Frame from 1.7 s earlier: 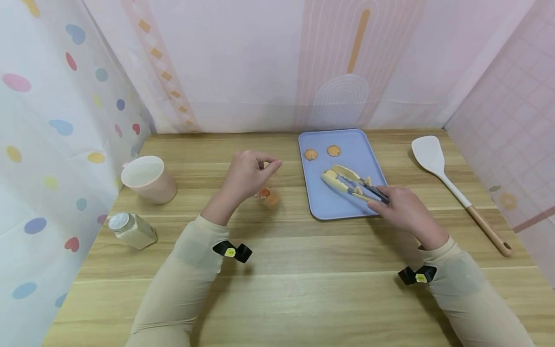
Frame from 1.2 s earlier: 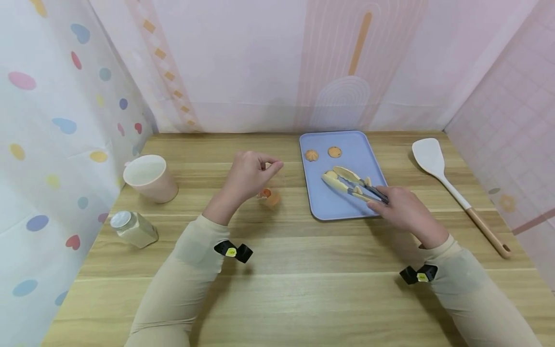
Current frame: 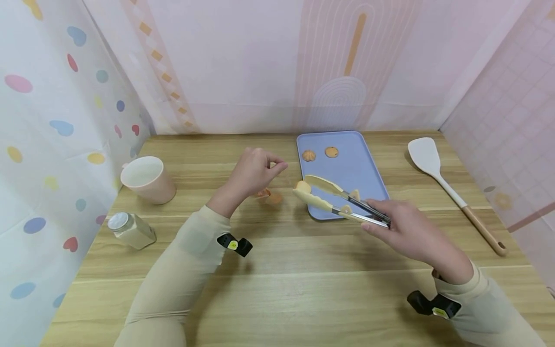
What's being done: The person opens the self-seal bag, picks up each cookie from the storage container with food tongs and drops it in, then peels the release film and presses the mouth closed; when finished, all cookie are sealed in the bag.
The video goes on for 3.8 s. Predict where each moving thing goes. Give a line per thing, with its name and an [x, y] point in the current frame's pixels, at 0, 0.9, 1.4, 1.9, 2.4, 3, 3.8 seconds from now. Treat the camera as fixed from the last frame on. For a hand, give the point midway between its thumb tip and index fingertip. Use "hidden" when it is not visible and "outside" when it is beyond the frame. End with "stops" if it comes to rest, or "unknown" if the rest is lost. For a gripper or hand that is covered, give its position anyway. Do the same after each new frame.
yellow-tipped food tongs: [342, 202] [315, 202] [314, 201] [314, 202] [317, 204] stops
small round cookie: [304, 187] [273, 188] [274, 189] [277, 191] [279, 191] hidden hidden
left hand: [275, 165] [273, 172] [272, 177] [275, 179] [274, 177] [274, 175] [268, 171]
right hand: [346, 212] [319, 210] [319, 210] [317, 209] [321, 212] [320, 211] [325, 213]

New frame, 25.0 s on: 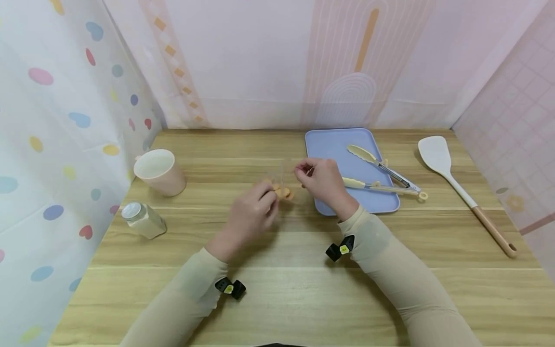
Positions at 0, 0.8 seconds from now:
left hand: [263, 199] [245, 164]

